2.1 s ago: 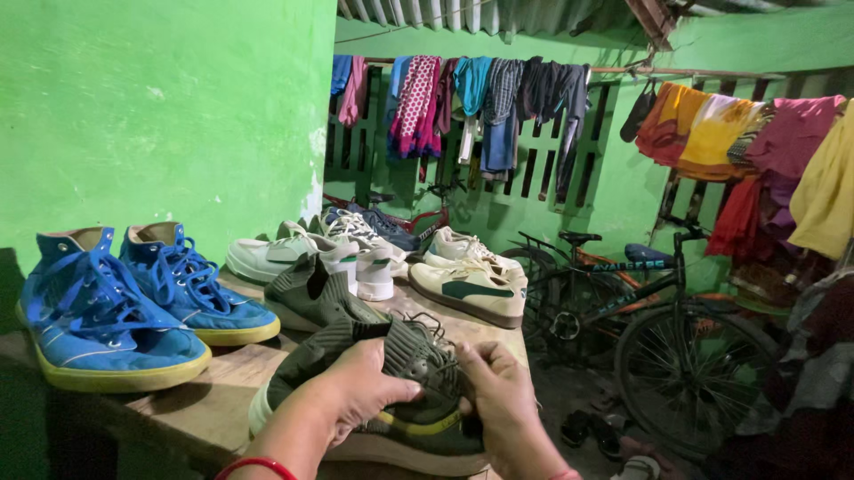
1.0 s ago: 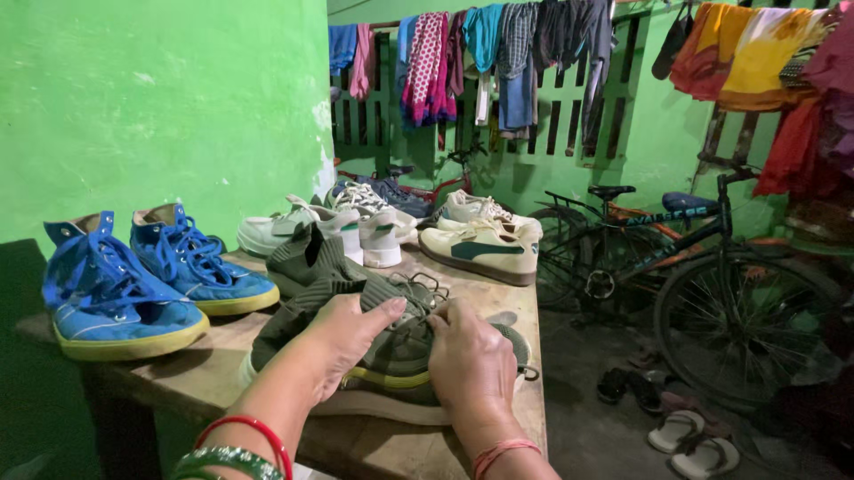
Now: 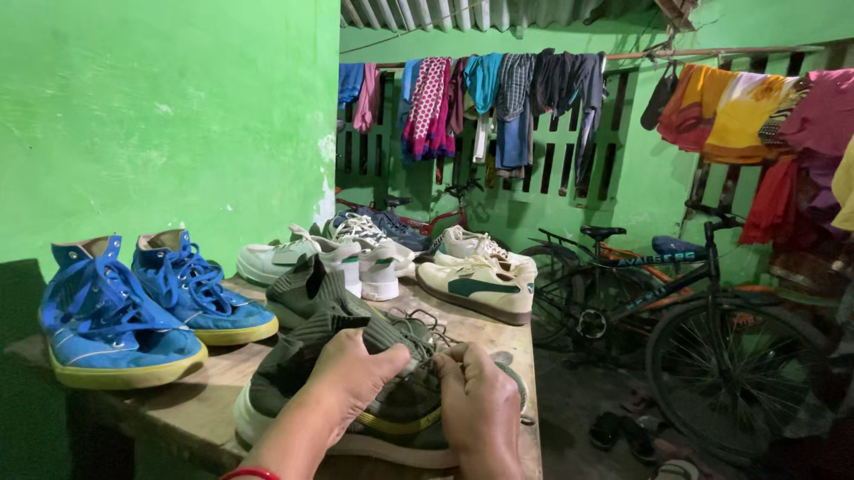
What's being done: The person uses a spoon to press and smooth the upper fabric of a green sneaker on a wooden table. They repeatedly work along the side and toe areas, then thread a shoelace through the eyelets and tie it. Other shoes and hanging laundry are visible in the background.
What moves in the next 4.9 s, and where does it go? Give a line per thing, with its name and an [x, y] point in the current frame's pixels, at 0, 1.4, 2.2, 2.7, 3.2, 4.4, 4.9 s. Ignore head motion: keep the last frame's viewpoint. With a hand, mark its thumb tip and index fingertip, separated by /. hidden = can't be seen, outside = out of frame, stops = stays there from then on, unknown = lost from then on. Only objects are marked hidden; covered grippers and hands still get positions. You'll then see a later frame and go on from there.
olive green knit sneaker: [394, 397] [396, 405] [396, 406] [378, 400] [376, 402] [375, 394] [391, 394]
olive shoelace: [430, 363] [426, 376] [435, 371] [417, 374] [426, 367] [405, 359] [423, 367]
left hand: [405, 354]/[386, 350] [412, 401]/[399, 375] [413, 378]/[410, 366] [397, 353]/[407, 338] [398, 357]/[407, 346] [386, 351]/[389, 331] [402, 363]/[416, 336]
right hand: [440, 356]/[450, 358] [438, 378]/[440, 356] [449, 370]/[455, 364] [397, 387]/[422, 373] [393, 380]/[413, 395] [398, 380]/[400, 401] [448, 372]/[455, 343]

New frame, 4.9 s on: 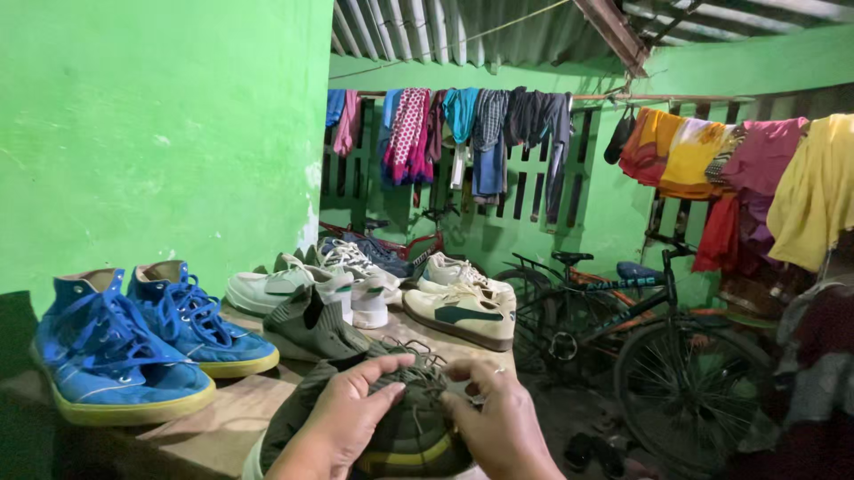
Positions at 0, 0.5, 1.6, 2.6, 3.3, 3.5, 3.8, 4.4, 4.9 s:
olive green knit sneaker: [394, 420] [388, 428] [382, 426] [410, 430] [396, 429] [394, 428] [387, 437] [385, 430] [388, 423]
olive shoelace: [424, 393] [434, 398] [439, 410] [506, 385] [428, 391] [422, 388] [422, 385] [433, 411] [419, 400]
left hand: [403, 389]/[415, 363] [418, 420]/[426, 375] [422, 437]/[429, 401] [423, 400]/[426, 390] [406, 403]/[388, 321] [401, 403]/[394, 323] [397, 404]/[398, 343] [403, 381]/[386, 382] [401, 374]/[383, 364]
right hand: [448, 397]/[453, 370] [458, 406]/[459, 398] [473, 370]/[461, 378] [634, 272]/[631, 281] [423, 402]/[443, 413] [422, 401]/[437, 412] [425, 403]/[438, 409] [450, 405]/[450, 401] [418, 432]/[428, 441]

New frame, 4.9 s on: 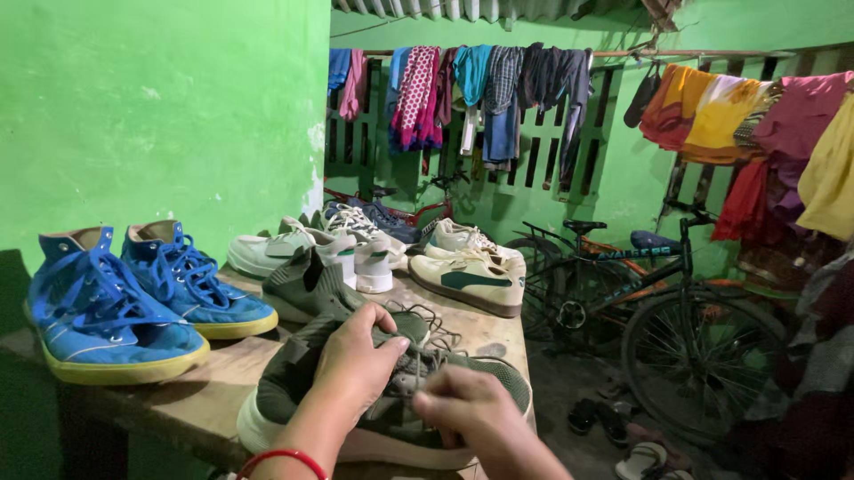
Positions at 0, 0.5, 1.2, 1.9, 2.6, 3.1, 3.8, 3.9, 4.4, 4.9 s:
olive shoelace: [422, 371] [432, 382] [436, 394] [433, 406] [440, 383] [437, 387] [432, 392] [429, 385] [434, 379] [442, 386]
left hand: [404, 344]/[385, 334] [401, 344]/[384, 335] [406, 343]/[391, 332] [397, 337]/[396, 334] [415, 356]/[398, 317] [411, 356]/[400, 319] [415, 350]/[394, 344] [406, 348]/[388, 346] [392, 358]/[407, 351] [401, 356]/[415, 346]
right hand: [421, 403]/[431, 413] [448, 411]/[433, 423] [434, 370]/[457, 368] [460, 386]/[458, 391] [462, 375]/[461, 382] [444, 378]/[454, 396] [437, 378]/[442, 393] [449, 387]/[454, 393] [460, 381]/[447, 396] [459, 414]/[437, 418]

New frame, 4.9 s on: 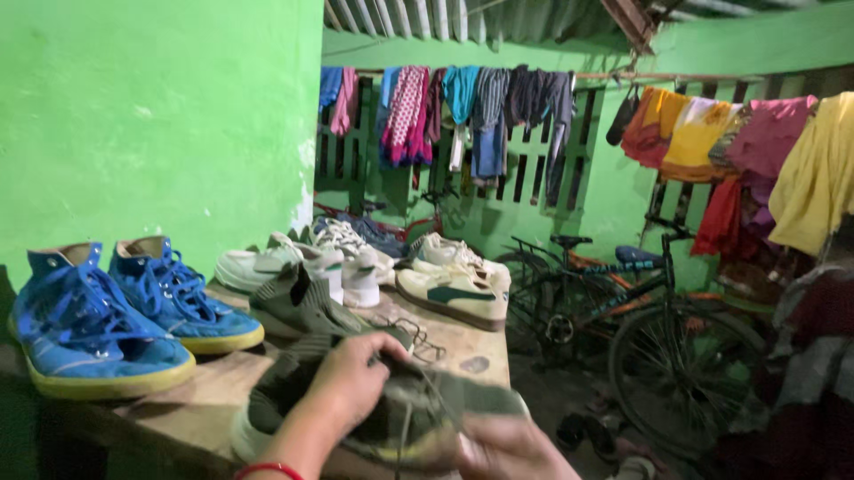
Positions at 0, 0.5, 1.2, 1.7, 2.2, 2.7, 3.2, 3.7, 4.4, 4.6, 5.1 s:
olive green knit sneaker: [387, 407] [389, 403] [371, 400] [367, 396] [365, 398] [367, 401] [351, 400] [365, 401] [359, 401] [362, 400] [366, 404]
olive shoelace: [430, 397] [438, 383] [416, 383] [413, 404] [419, 383] [419, 394] [434, 439] [433, 380] [416, 389] stops
left hand: [389, 368]/[403, 357] [398, 367]/[414, 338] [378, 369]/[389, 321] [355, 364]/[379, 326] [369, 356]/[388, 321] [393, 357]/[391, 351] [360, 338]/[358, 332] [383, 348]/[374, 339] [393, 366]/[381, 336] [395, 365]/[386, 336] [396, 366]/[389, 337]
right hand: [446, 426]/[425, 430] [482, 377]/[481, 376] [401, 378]/[441, 388] [446, 454]/[441, 457] [478, 367]/[487, 356] [417, 380]/[443, 382] outside [483, 386]/[501, 393] [413, 371]/[437, 381] [408, 371]/[424, 386] [432, 353]/[434, 365]

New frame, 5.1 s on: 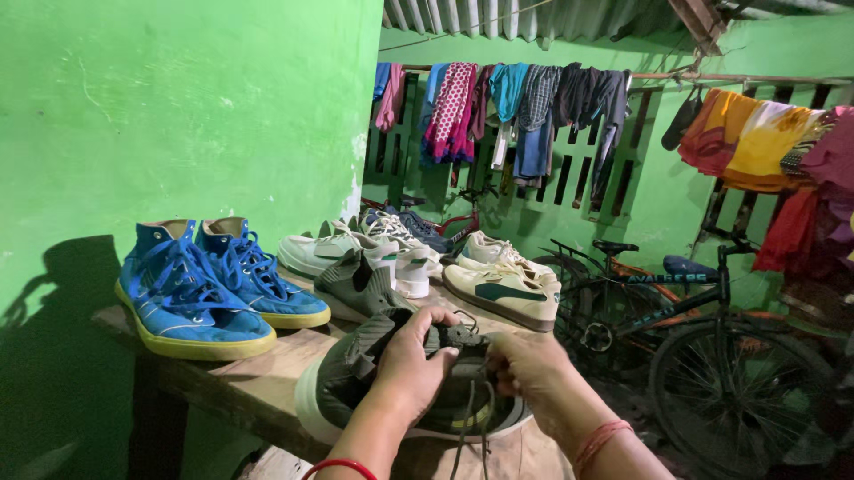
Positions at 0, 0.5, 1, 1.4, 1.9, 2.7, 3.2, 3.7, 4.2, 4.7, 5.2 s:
olive green knit sneaker: [427, 384] [434, 386] [441, 388] [448, 404] [447, 397] [448, 395] [442, 402] [440, 396] [442, 395] [454, 393] [449, 392]
olive shoelace: [478, 376] [482, 378] [482, 396] [444, 397] [436, 413] [475, 366] [445, 397] [443, 391] [437, 397] [498, 373] [451, 392]
left hand: [457, 351]/[451, 323] [457, 352]/[451, 324] [465, 356]/[442, 308] [434, 352]/[411, 308] [433, 330]/[417, 339] [430, 326]/[415, 334] [429, 325]/[414, 332] [429, 326]/[415, 335] [433, 326]/[415, 336] [434, 329]/[413, 337] [461, 351]/[412, 325]
right hand: [491, 341]/[493, 353] [494, 329]/[496, 341] [494, 372]/[497, 359] [472, 376]/[489, 376] [470, 396]/[472, 390] [495, 355]/[498, 334] [503, 365]/[495, 362] [471, 377]/[468, 365] [470, 384]/[474, 380] [564, 352]/[572, 339] [481, 376]/[482, 376]

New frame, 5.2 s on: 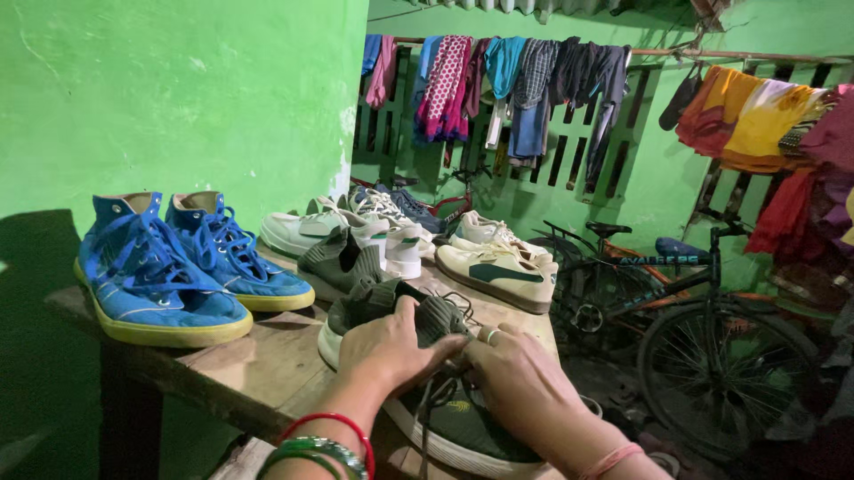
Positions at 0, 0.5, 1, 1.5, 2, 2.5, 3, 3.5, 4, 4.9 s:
olive shoelace: [443, 380] [469, 353] [448, 374] [451, 381] [450, 374] [451, 378] [462, 373] [456, 364] stops
left hand: [453, 337]/[402, 310] [444, 328]/[405, 331] [442, 321]/[405, 323] [437, 337]/[413, 291] [442, 362]/[438, 342] [449, 331]/[419, 331] [488, 329]/[437, 329] [453, 312]/[445, 318] [440, 359]/[449, 330] [447, 367]/[448, 329]
right hand: [475, 363]/[476, 362] [539, 331]/[534, 327] [477, 353]/[478, 346] [489, 356]/[481, 344] [493, 354]/[489, 347] [479, 369]/[480, 364] [497, 351]/[499, 341] [492, 353]/[473, 330] [488, 347]/[481, 334] [465, 334]/[464, 342]

